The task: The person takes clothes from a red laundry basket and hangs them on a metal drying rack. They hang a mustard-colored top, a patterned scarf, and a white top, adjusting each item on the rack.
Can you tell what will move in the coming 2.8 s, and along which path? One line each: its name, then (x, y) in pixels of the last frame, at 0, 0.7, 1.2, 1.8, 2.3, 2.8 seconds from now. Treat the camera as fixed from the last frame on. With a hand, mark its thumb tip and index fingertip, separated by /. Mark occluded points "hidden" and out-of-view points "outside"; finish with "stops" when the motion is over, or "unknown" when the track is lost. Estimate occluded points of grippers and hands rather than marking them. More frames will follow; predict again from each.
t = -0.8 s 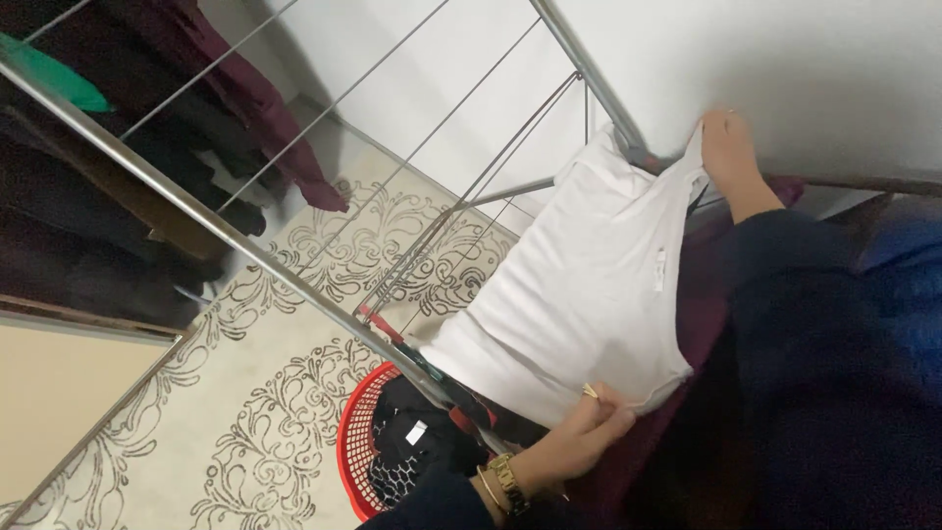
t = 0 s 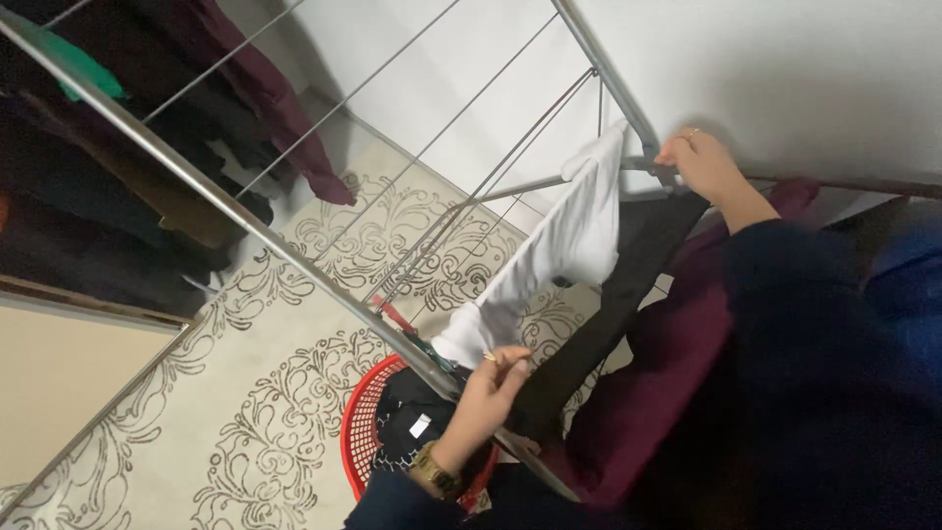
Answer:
white top: (548, 253) (522, 271) (486, 295) (495, 318) (494, 339) (496, 344)
left hand: (526, 365)/(532, 357) (375, 473)/(393, 476) (344, 506)/(361, 505) (359, 485)/(385, 473) (445, 326)/(441, 310) (463, 340)/(462, 313)
right hand: (673, 148)/(658, 162) (457, 304)/(467, 299) (460, 307)/(465, 319) (501, 296)/(503, 297) (512, 325)/(509, 322) (511, 354)/(505, 353)

